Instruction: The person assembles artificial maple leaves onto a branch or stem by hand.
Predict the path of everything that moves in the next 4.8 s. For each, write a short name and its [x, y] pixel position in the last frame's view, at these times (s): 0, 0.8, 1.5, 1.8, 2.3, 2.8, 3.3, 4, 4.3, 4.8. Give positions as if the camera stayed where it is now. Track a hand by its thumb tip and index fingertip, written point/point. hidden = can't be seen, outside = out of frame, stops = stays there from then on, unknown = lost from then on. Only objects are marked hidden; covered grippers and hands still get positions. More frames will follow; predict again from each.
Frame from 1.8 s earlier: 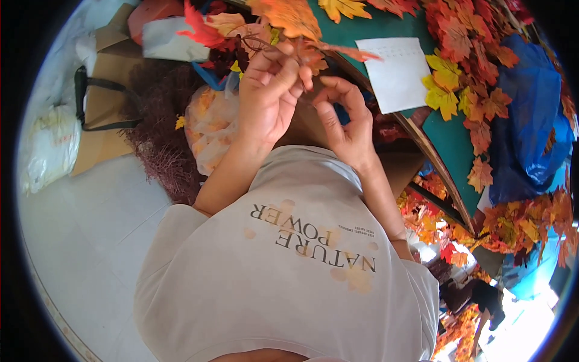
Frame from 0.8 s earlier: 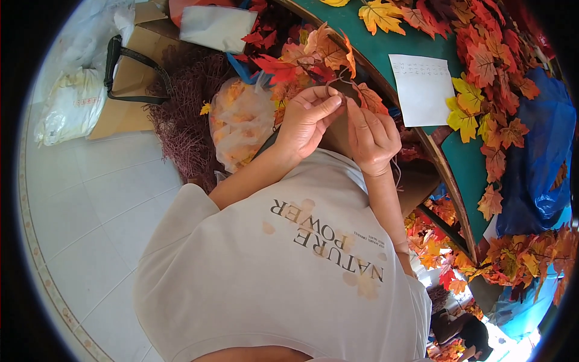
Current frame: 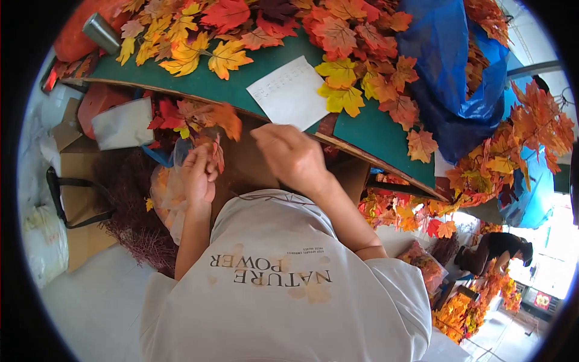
brown vine garland with maple leaves: [199, 125] [202, 138] [191, 137] [199, 137] [203, 137] [202, 137] [203, 136] [203, 136] [203, 135] [201, 131]
yellow two-leaf sprig: hidden [190, 29] [270, 93] [277, 103] [269, 110] [269, 108] [272, 108] [272, 112] [274, 114] [211, 109]
left hand: [197, 149]/[203, 146] [222, 165]/[223, 160] [247, 125]/[244, 120] [263, 129]/[260, 122] [266, 130]/[263, 123] [269, 130]/[266, 126] unknown
right hand: [270, 146]/[262, 134] [215, 47]/[217, 45] [284, 104]/[278, 102] [285, 116]/[280, 112] [281, 121]/[277, 118] [288, 120]/[279, 122] [288, 121]/[280, 119] [282, 127]/[280, 121] [278, 132]/[280, 123] [243, 155]/[241, 136]

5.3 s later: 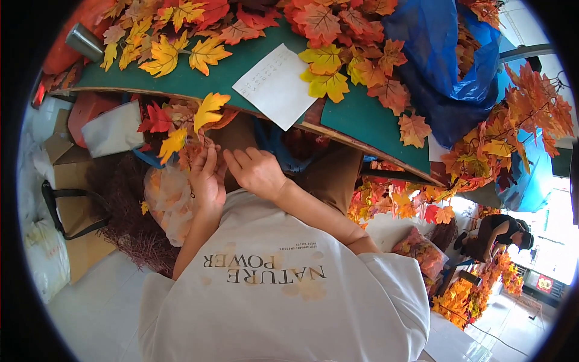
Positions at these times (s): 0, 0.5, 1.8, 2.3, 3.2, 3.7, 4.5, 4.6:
brown vine garland with maple leaves: [185, 127] [181, 130] [170, 129] [172, 128] [170, 128] [168, 127] stops
yellow two-leaf sprig: [193, 127] [198, 145] [192, 143] [189, 142] [187, 144] [187, 142] [178, 144] [178, 145]
coral and olive-orange leaf sprig: [320, 16] [320, 16] [320, 16] [320, 16] [297, 3] [285, 9] [289, 4] [296, 1]
left hand: [209, 150]/[210, 144] [197, 154]/[201, 149] [192, 155]/[196, 150] [195, 155]/[197, 150] [192, 156]/[195, 151] [191, 155]/[195, 149] stops
right hand: [240, 168]/[233, 151] [368, 60]/[365, 46] [352, 40]/[337, 18] [260, 20]/[255, 15] outside outside [290, 3]/outside outside

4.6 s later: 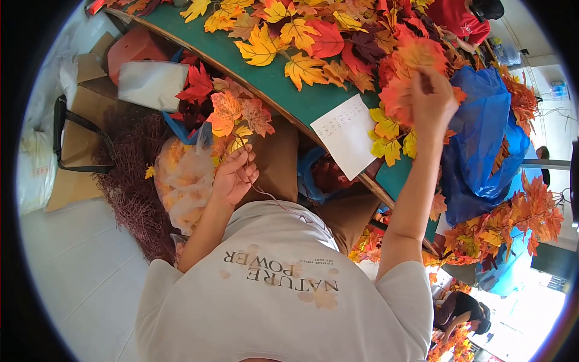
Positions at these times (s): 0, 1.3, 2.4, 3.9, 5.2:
brown vine garland with maple leaves: [233, 113] [235, 118] [255, 132] [261, 135] [251, 134]
yellow two-leaf sprig: [239, 138] [235, 124] [271, 124] [300, 117] [289, 110]
coral and olive-orange leaf sprig: [409, 74] hidden [414, 89] stops
amber-orange two-leaf sprig: hidden [402, 44] [333, 125] [345, 147] [328, 151]
left hand: [243, 154]/[249, 148] [260, 150]/[264, 133] [315, 160]/[312, 137] [316, 165]/[317, 134] [304, 155]/[304, 144]
right hand: [417, 73]/[421, 69] [409, 64]/[404, 59] [325, 151]/[325, 149] [326, 161]/[336, 145] [315, 159]/[312, 148]

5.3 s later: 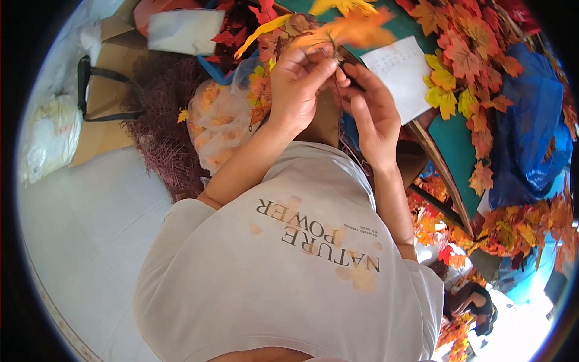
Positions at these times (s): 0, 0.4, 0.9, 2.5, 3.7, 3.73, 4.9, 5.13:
brown vine garland with maple leaves: [282, 47] [265, 48] [277, 71] [277, 53] [276, 52] [277, 51] [281, 51] [284, 55]
yellow two-leaf sprig: [299, 20] [239, 53] hidden [308, 96] [317, 93] [319, 93] [324, 100] [332, 101]
amber-orange two-leaf sprig: [344, 33] [294, 19] [280, 54] [278, 43] [285, 40] [286, 39] [294, 43] [296, 45]
left hand: [335, 64]/[332, 53] [310, 59]/[307, 56] [325, 87]/[335, 89] [278, 72]/[289, 66] [288, 79]/[300, 69] [288, 79]/[300, 70] [302, 82]/[312, 72] [311, 83]/[322, 70]
right hand: [364, 92]/[366, 69] [352, 98]/[345, 86] [354, 98]/[356, 83] [449, 24]/[451, 16] outside outside outside [469, 1]/outside

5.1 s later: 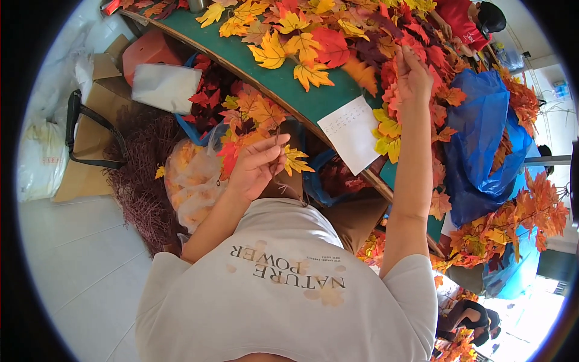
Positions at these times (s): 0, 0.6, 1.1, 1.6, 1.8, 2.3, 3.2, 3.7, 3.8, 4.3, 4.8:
brown vine garland with maple leaves: [255, 125] [267, 132] [264, 129] [262, 130] [263, 133] [265, 130] [262, 136] [264, 135] [266, 136] [264, 143] [268, 133]
amber-orange two-leaf sprig: [264, 116] [271, 125] [269, 125] [272, 124] [269, 130] [274, 126] [248, 148] [256, 147] [264, 147] [260, 153] [264, 147]
purple and red leaf sprig: [391, 45] [333, 126] [330, 130] [333, 140] [336, 142] [336, 141] [290, 131] [294, 128] [301, 131] [289, 132] [295, 132]
left hand: [277, 148]/[286, 136] [321, 150]/[321, 134] [321, 153]/[322, 137] [319, 158]/[320, 141] [320, 159]/[322, 143] [315, 159]/[320, 141] [278, 142]/[285, 136] [281, 147]/[291, 142] [287, 149]/[297, 145] [293, 160]/[300, 153] [297, 161]/[302, 148]
right hand: [408, 50]/[406, 49] [335, 144]/[336, 134] [332, 147]/[334, 139] [328, 153]/[332, 147] [328, 155]/[328, 147] [326, 158]/[322, 154] [288, 169]/[289, 162] [425, 94]/[428, 92] [428, 85]/[431, 85] [421, 100]/[420, 96] [417, 90]/[417, 93]

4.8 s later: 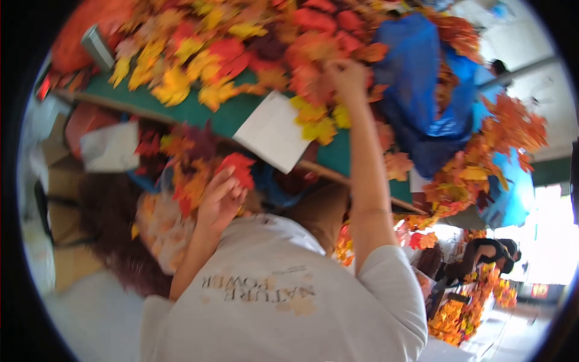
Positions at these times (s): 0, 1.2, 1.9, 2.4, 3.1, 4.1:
amber-orange two-leaf sprig: [195, 181] [193, 171] [196, 175] [195, 167] hidden hidden
purple and red leaf sprig: [219, 156] [206, 122] [212, 124] [217, 117] [220, 161] [220, 168]
coral and orange two-leaf sprig: [339, 59] [263, 133] [264, 138] [265, 141] [199, 148] [210, 153]
left hand: [230, 182]/[231, 168] [256, 166]/[250, 145] [261, 168]/[255, 146] [256, 169]/[253, 148] [207, 173]/[207, 162] [208, 184]/[209, 175]
right hand: [329, 65]/[331, 67] [273, 150]/[274, 142] [273, 153]/[268, 148] [264, 162]/[265, 153] [236, 194]/[232, 181] [398, 157]/[397, 145]

